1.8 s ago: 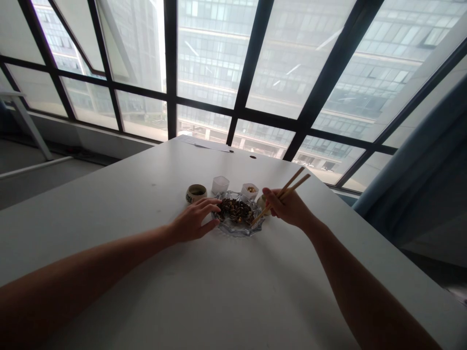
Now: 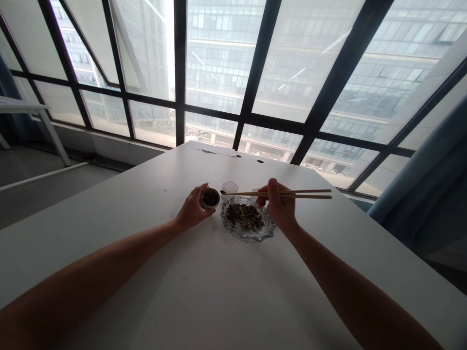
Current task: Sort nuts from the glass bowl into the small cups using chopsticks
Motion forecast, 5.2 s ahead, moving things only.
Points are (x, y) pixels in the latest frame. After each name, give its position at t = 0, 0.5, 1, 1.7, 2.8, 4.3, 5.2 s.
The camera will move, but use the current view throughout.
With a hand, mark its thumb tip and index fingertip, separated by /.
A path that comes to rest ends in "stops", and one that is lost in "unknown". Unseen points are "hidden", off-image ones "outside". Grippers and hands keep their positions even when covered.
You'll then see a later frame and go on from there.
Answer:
pair of wooden chopsticks: (279, 194) (288, 202) (293, 206) (307, 201) (317, 201) (295, 206) (297, 203)
left hand: (213, 209)/(208, 185) (214, 210)/(209, 186) (214, 209)/(208, 187) (216, 199)/(207, 181) (263, 201)/(266, 180) (212, 192)/(211, 191) (211, 192)/(211, 190)
right hand: (269, 178)/(259, 193) (271, 190)/(273, 210) (277, 195)/(275, 209) (300, 182)/(293, 197) (309, 186)/(296, 196) (279, 199)/(279, 213) (286, 191)/(281, 205)

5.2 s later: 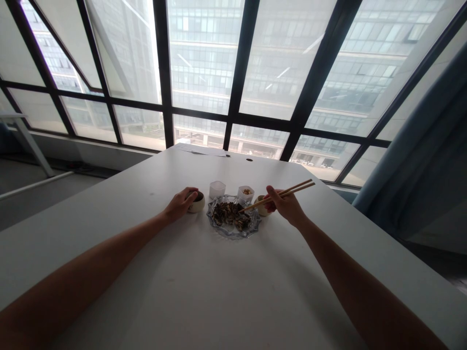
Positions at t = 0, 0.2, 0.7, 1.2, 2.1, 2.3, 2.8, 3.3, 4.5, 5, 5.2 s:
pair of wooden chopsticks: (278, 196) (279, 196) (274, 199) (274, 201) (311, 185) (330, 181) (318, 186) (322, 184) (274, 204) stops
left hand: (197, 192)/(198, 191) (197, 192)/(198, 191) (197, 192)/(198, 191) (198, 192)/(198, 191) (241, 200)/(239, 187) (272, 212)/(269, 190) (270, 219)/(278, 191) (268, 212)/(272, 191) (194, 193)/(196, 191) stops
right hand: (266, 186)/(264, 200) (265, 187)/(263, 201) (258, 194)/(262, 208) (255, 199)/(262, 211) (298, 170)/(294, 187) (313, 167)/(308, 185) (300, 178)/(297, 193) (307, 172)/(301, 188) (254, 201)/(263, 213) stops

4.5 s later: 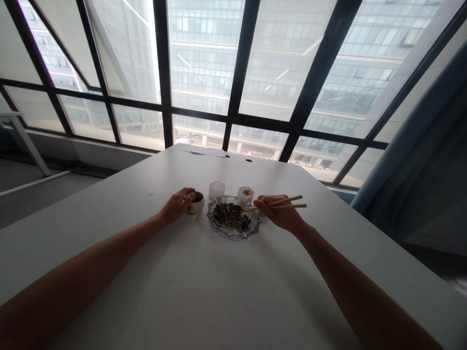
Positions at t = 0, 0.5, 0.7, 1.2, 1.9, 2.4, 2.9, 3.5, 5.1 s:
pair of wooden chopsticks: (274, 205) (272, 206) (273, 205) (307, 193) (303, 188) (268, 206) (268, 202) (261, 206) hidden
left hand: (194, 194)/(196, 192) (194, 194)/(196, 192) (193, 194)/(195, 191) (193, 194)/(195, 192) (193, 194)/(196, 192) (193, 194)/(196, 192) (201, 204)/(196, 190) (208, 188)/(202, 180) (213, 192)/(207, 183)
right hand: (255, 202)/(264, 214) (253, 203)/(262, 215) (255, 200)/(261, 214) (289, 179)/(284, 193) (284, 179)/(285, 193) (250, 198)/(252, 211) (260, 190)/(255, 203) (249, 197)/(246, 207) unknown

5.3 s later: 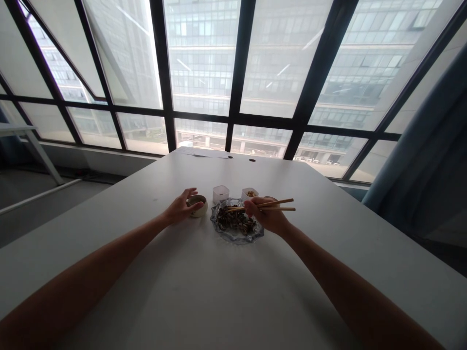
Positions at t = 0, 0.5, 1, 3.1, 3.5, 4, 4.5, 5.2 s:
pair of wooden chopsticks: (262, 207) (258, 211) (257, 199) (260, 206) (274, 195) (280, 199) (274, 199) (260, 209)
left hand: (203, 204)/(199, 189) (205, 219)/(201, 195) (205, 220)/(203, 196) (204, 210)/(197, 193) (219, 194)/(212, 182) (226, 196)/(228, 177) (228, 195)/(227, 178) (199, 193)/(197, 191)
right hand: (245, 202)/(249, 215) (241, 208)/(244, 217) (245, 187)/(240, 197) (244, 196)/(249, 209) (267, 186)/(265, 194) (268, 186)/(263, 197) (261, 187)/(256, 198) (242, 204)/(248, 215)

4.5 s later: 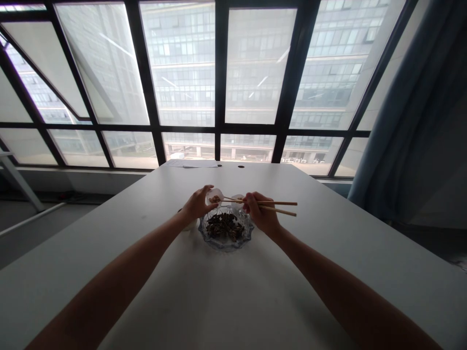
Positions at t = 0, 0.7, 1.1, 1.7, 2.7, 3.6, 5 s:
pair of wooden chopsticks: (259, 204) (247, 215) (257, 200) (279, 190) (250, 210) (250, 211) (254, 204)
left hand: (218, 205)/(215, 187) (187, 206)/(186, 204) (186, 210)/(187, 208) stops
right hand: (245, 194)/(242, 205) (229, 212)/(236, 223) (248, 189)/(248, 202) (263, 187)/(271, 201) (235, 207)/(240, 217) (235, 209)/(239, 218) (241, 199)/(241, 210)

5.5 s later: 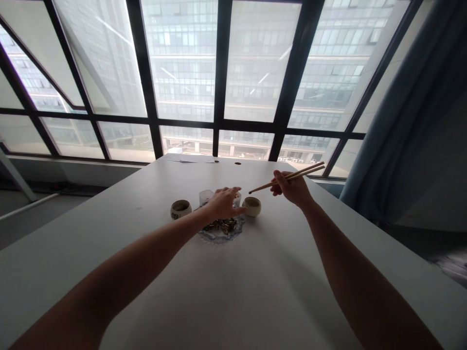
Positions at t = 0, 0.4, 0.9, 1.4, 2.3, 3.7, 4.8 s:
pair of wooden chopsticks: (287, 179) (289, 183) (285, 184) (286, 182) (253, 206) (258, 211) (265, 224)
left hand: (248, 209)/(241, 189) (257, 214)/(257, 190) (254, 218)/(260, 193) (253, 213)/(253, 195) (186, 200)/(188, 196) (183, 201)/(184, 199) (187, 206)/(186, 201)
right hand: (273, 170)/(272, 183) (275, 175)/(276, 189) (267, 185)/(273, 197) (276, 173)/(275, 186) (235, 202)/(246, 214) (243, 203)/(252, 218) (254, 212)/(253, 227)

